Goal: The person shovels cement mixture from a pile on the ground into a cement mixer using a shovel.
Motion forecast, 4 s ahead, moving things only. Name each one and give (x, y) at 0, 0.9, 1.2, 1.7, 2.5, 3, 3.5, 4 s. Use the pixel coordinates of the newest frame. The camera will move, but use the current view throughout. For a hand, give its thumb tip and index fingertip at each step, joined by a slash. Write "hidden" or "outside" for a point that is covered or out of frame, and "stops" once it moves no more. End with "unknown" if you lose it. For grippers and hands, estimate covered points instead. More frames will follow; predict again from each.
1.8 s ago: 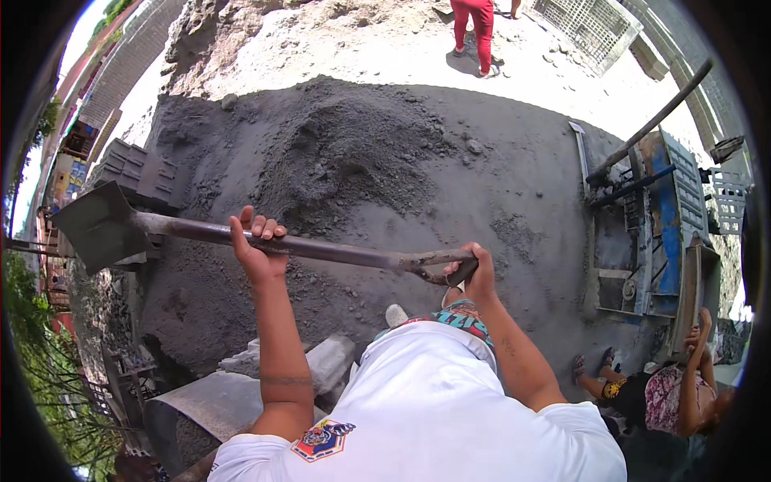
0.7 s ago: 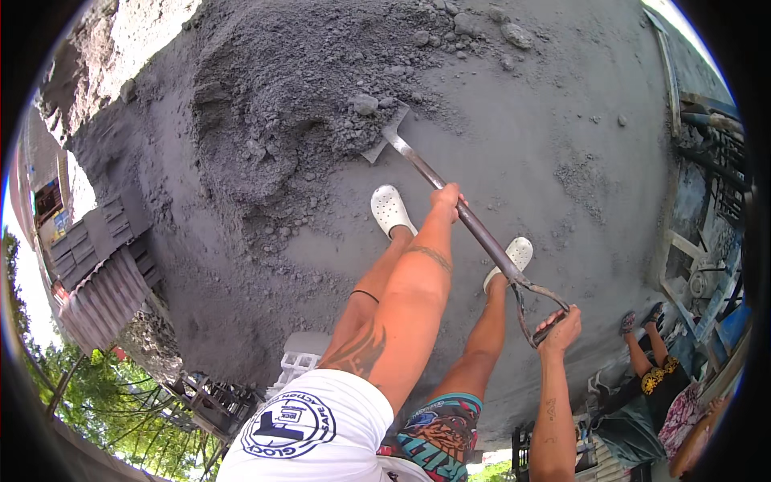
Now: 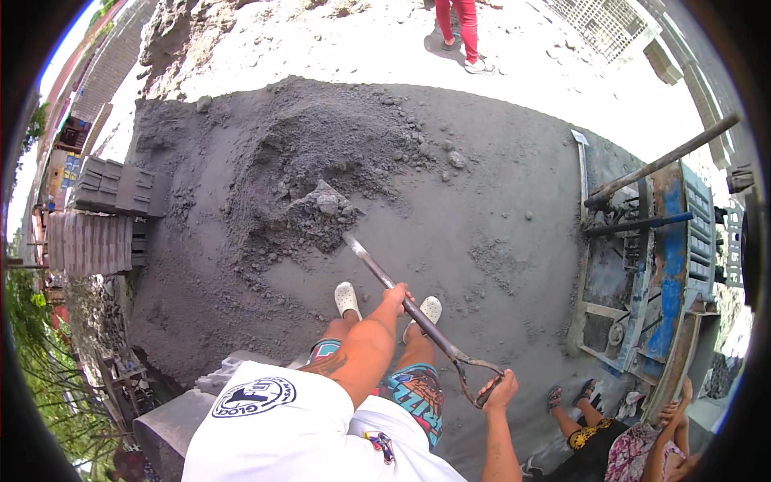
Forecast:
metal shovel with D-handle: (400, 298) (182, 405) (175, 448) (146, 346) (446, 287) (354, 197) (362, 245) (438, 293)
left hand: (407, 285)/(406, 289) (174, 385)/(181, 391) (163, 428)/(171, 432) (124, 330)/(131, 323) (477, 294)/(475, 297) (363, 197)/(362, 199) (370, 238)/(369, 241) (447, 277)/(445, 282)
right hand: (510, 372)/(500, 380) (286, 372)/(294, 381) (228, 441)/(242, 422) (352, 349)/(347, 352) (570, 406)/(552, 411) (424, 230)/(416, 237) (477, 315)/(467, 323) (574, 346)/(564, 357)

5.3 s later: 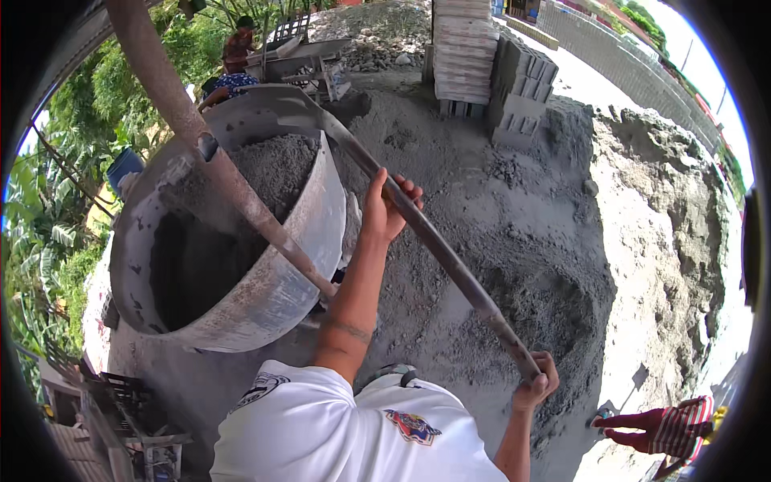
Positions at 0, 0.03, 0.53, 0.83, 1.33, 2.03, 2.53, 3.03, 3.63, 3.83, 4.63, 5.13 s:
metal shovel with D-handle: (404, 205) (410, 196) (341, 196) (325, 187) (581, 238) outside (553, 387) (527, 389) (480, 441) (472, 403) (381, 216) (546, 327)
left hand: (381, 167)/(393, 173) (392, 159)/(407, 163) (303, 167)/(312, 166) (274, 142)/(282, 140) (575, 149)/(578, 161) outside (550, 381)/(549, 381) (528, 382)/(527, 382) (483, 431)/(481, 432) (479, 388)/(476, 391) (373, 174)/(376, 182) (558, 308)/(551, 313)
right hand: (540, 376)/(529, 368) (572, 374)/(553, 367) (645, 377)/(625, 346) (454, 333)/(478, 319) (578, 436)/(562, 434) outside (538, 459)/(535, 454) (476, 479)/(474, 473) outside outside (465, 362)/(458, 369) (529, 467)/(514, 463)

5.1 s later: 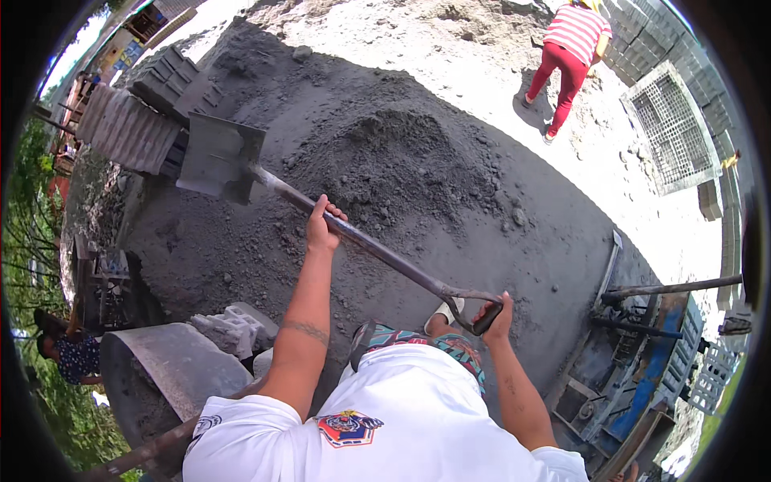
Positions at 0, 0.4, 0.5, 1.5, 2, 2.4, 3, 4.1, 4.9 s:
metal shovel with D-handle: (334, 222) (480, 308) (492, 316) (403, 229) (456, 307) (442, 335) (167, 352) (446, 320) (371, 235)
left hand: (323, 195)/(326, 205) (488, 305)/(486, 311) (507, 328)/(505, 332) (403, 224)/(404, 226) (460, 299)/(460, 303) (445, 317)/(445, 320) (144, 327)/(153, 330) (460, 315)/(457, 321) (377, 234)/(376, 238)
right hand: (507, 292)/(489, 307) (553, 407)/(537, 408) (569, 399)/(553, 404) (483, 308)/(474, 311) (548, 407)/(536, 413) (560, 405)/(547, 414) (286, 345)/(296, 348) (544, 427)/(527, 432) (447, 294)/(438, 299)

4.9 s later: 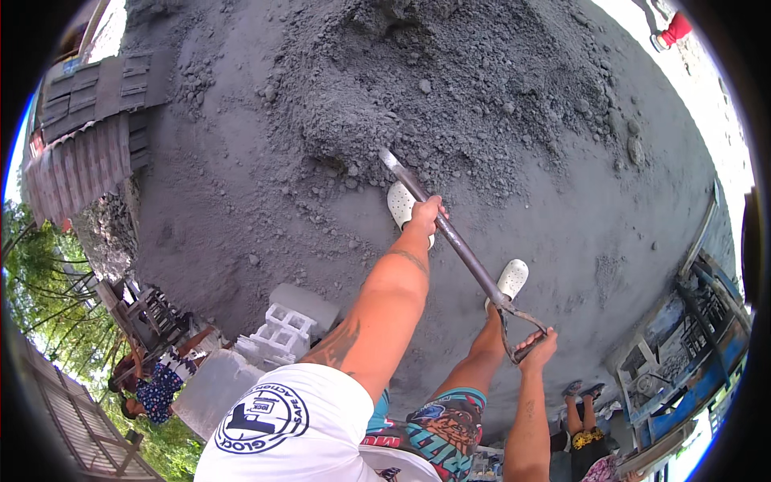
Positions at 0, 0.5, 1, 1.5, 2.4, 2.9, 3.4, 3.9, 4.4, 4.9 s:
metal shovel with D-handle: (434, 214) (487, 320) (570, 390) (376, 393) outside (505, 357) (535, 307) (468, 269) (494, 356) (528, 399)
left hand: (440, 199)/(440, 205) (484, 282)/(481, 284) (578, 352)/(576, 355) (361, 369)/(369, 370) (215, 473)/(224, 469) (505, 310)/(503, 316) (542, 297)/(540, 300) (473, 251)/(472, 254) (492, 319)/(492, 321) (534, 361)/(534, 360)
right hand: (553, 332)/(540, 339) (585, 409)/(572, 417) (616, 478)/outside (570, 413)/(557, 421) outside (583, 430)/(571, 435) (608, 406)/(598, 411) (534, 376)/(525, 379) (561, 426)/(552, 430) (585, 467)/(575, 470)

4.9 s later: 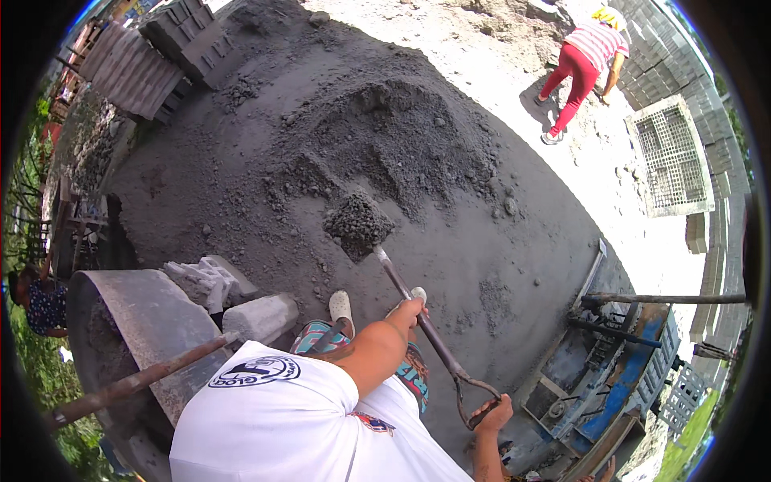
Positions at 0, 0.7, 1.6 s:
metal shovel with D-handle: (419, 316) (129, 286) (359, 256)
left hand: (422, 303)/(423, 305) (120, 262)/(127, 269) (369, 248)/(368, 255)
right hand: (507, 396)/(496, 402) (239, 273)/(253, 282) (466, 333)/(456, 342)

